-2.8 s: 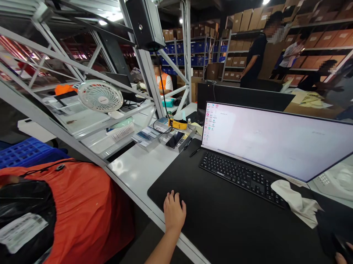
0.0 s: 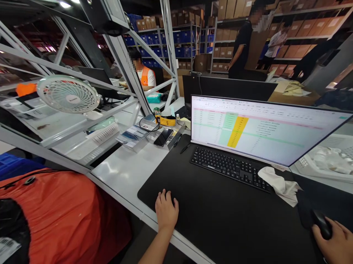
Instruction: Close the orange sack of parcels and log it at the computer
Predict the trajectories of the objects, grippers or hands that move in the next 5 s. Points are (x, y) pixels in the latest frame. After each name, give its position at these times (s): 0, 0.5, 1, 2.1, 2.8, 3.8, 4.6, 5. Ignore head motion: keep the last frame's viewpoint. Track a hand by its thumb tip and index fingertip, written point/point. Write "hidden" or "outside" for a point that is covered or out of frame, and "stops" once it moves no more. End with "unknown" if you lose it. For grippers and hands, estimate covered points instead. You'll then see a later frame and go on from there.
black computer mouse: hidden (320, 223) (322, 223) (323, 222) (327, 226) (327, 226) (327, 226) (318, 212)
left hand: (172, 198)/(169, 191) (172, 197)/(169, 192) (172, 197)/(169, 191) (172, 197)/(169, 191) (172, 197)/(169, 192) (204, 168)/(206, 162) stops

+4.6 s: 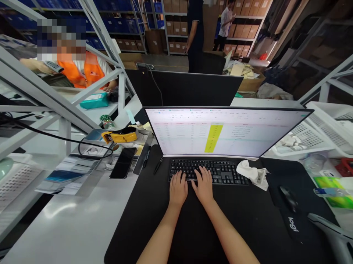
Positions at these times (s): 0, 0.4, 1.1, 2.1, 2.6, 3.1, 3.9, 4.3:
black computer mouse: (289, 199) (283, 190) (286, 195) (285, 195) (286, 195) (288, 195) (291, 199) (291, 199)
left hand: (184, 181)/(185, 174) (185, 181)/(185, 173) (185, 181)/(184, 173) (185, 181)/(184, 174) (180, 187)/(180, 178) (170, 177)/(173, 175) (170, 177)/(173, 175) (183, 183)/(182, 174)
right hand: (194, 179)/(195, 171) (272, 188)/(281, 182) (283, 196)/(289, 190) (282, 195)/(286, 190) unknown

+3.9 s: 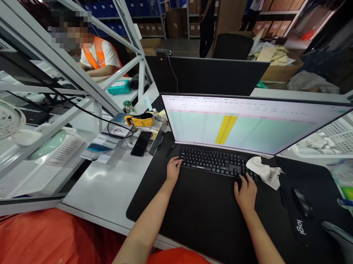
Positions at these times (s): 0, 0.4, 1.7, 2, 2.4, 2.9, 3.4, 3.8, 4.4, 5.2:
left hand: (179, 161)/(182, 160) (190, 168)/(190, 160) (194, 169)/(193, 160) stops
right hand: (236, 182)/(240, 176) (237, 182)/(241, 176) (293, 201)/(305, 194) (296, 197)/(304, 192) (298, 199)/(307, 195) (293, 198)/(301, 192) (296, 200)/(302, 193) (296, 200)/(299, 194) (296, 200)/(299, 194) (295, 197)/(299, 191)

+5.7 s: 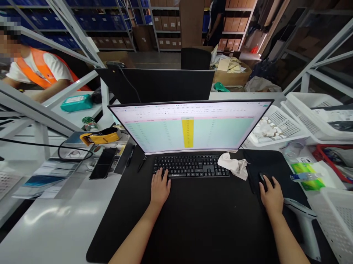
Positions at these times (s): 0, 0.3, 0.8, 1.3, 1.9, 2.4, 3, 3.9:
right hand: (260, 183)/(264, 176) (260, 182)/(263, 175) (259, 182)/(263, 175) (260, 183)/(264, 176) (261, 184)/(262, 177) (249, 187)/(252, 180) (217, 183)/(215, 175) (213, 180)/(212, 172)

